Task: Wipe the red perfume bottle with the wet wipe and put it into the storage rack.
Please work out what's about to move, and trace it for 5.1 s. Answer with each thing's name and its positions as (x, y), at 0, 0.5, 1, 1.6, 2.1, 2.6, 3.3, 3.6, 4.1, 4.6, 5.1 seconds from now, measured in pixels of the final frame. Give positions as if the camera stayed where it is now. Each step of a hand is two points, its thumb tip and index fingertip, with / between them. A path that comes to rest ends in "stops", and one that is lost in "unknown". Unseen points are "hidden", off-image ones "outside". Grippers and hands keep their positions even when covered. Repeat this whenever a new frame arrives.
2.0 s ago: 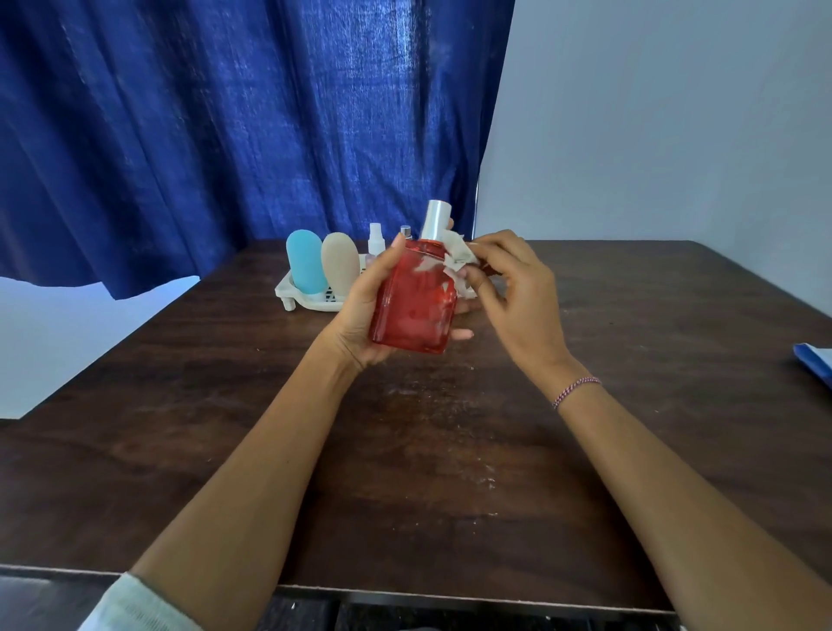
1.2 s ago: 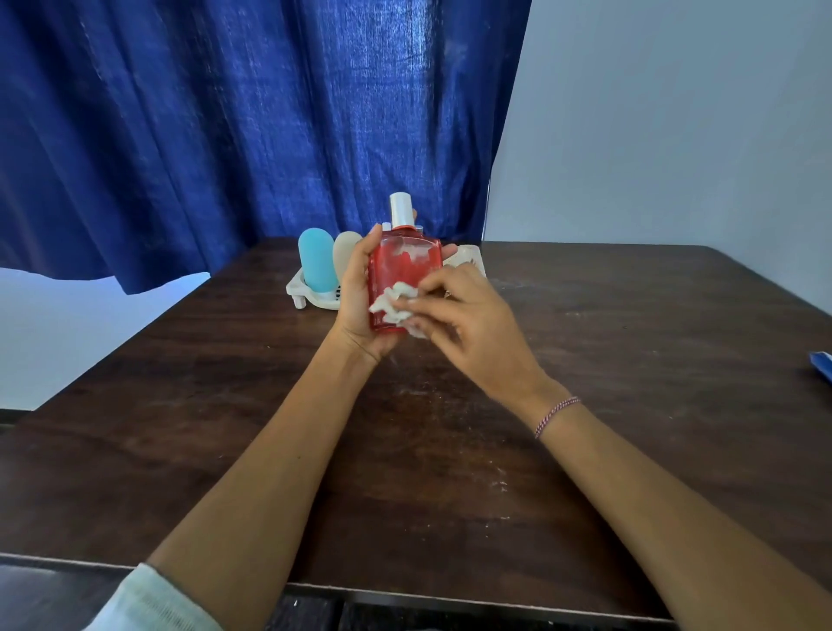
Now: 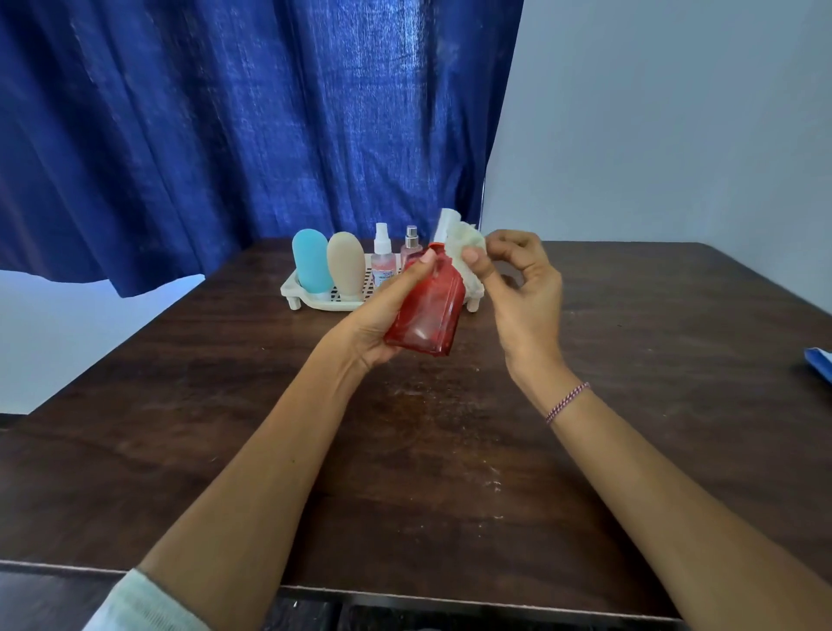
red perfume bottle: (429, 295) (399, 265) (417, 265) (433, 295) (425, 285) (413, 278) (400, 279) (402, 274) (410, 276) (450, 271) (460, 235)
crumpled white wet wipe: (465, 250) (419, 286) (400, 302) (466, 245) (468, 264) (461, 267) (452, 363) (457, 387) stops
left hand: (435, 259)/(450, 274) (389, 224)/(427, 249) (396, 279)/(412, 293) (462, 271)/(465, 269) (430, 261)/(458, 262) (413, 253)/(448, 258) (399, 239)/(426, 253) (393, 232)/(432, 249) (398, 241)/(443, 251) (415, 260)/(416, 254) (417, 256)/(418, 223)
right hand: (465, 249)/(471, 245) (417, 287)/(423, 271) (390, 317)/(399, 290) (462, 245)/(461, 239) (478, 262)/(471, 242) (464, 273)/(460, 255) (438, 375)/(445, 354) (429, 336)/(447, 338) (414, 302)/(414, 292) (442, 296)/(465, 274) (458, 263)/(481, 236)

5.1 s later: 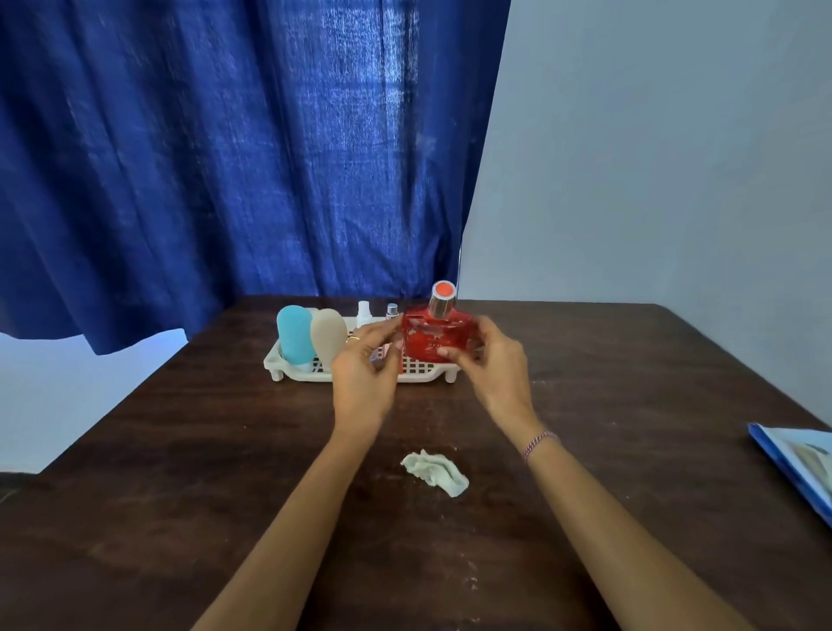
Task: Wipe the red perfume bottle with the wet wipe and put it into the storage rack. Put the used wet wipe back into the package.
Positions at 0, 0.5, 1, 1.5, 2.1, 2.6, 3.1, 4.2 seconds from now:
crumpled white wet wipe: (435, 471) (435, 471) (435, 471) (435, 471) (435, 471) (435, 471) (435, 471) (467, 456)
left hand: (398, 342)/(399, 311) (414, 334)/(408, 307) (418, 342)/(412, 317) (414, 356)/(404, 332) (419, 358)/(407, 335) (407, 359)/(404, 342) (423, 376)/(421, 357) (448, 466)/(450, 430)
right hand: (437, 347)/(458, 320) (444, 339)/(451, 312) (451, 340)/(453, 310) (443, 349)/(437, 322) (443, 349)/(441, 325) (458, 342)/(459, 317) (436, 372)/(436, 358) (482, 434)/(477, 441)

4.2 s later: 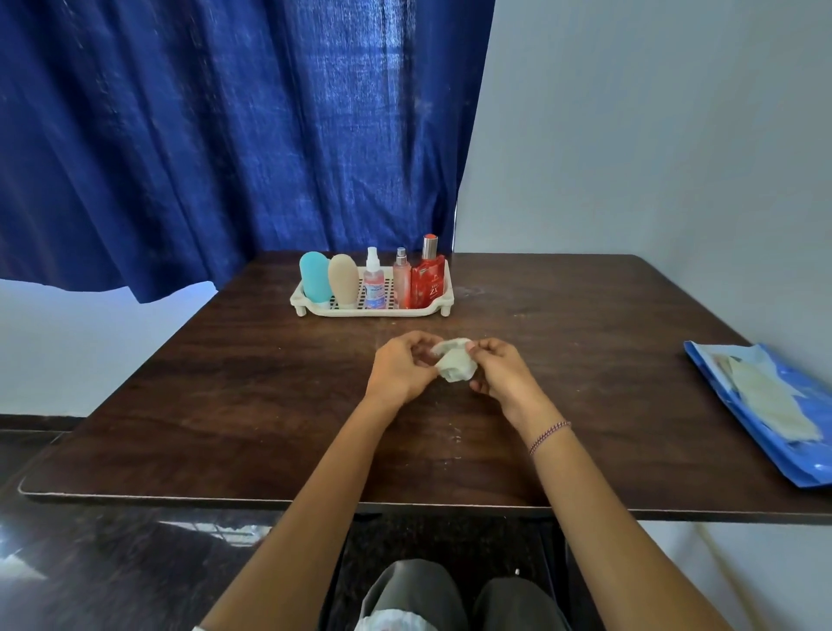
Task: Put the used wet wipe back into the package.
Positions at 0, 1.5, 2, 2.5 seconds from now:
crumpled white wet wipe: (455, 360) (604, 374) (681, 337) (710, 403)
left hand: (440, 366)/(442, 342) (602, 357)/(600, 353) (676, 345)/(675, 334) (685, 387)/(676, 374)
right hand: (467, 345)/(462, 349) (623, 369)/(611, 346) (702, 336)/(680, 325) (732, 390)/(724, 378)

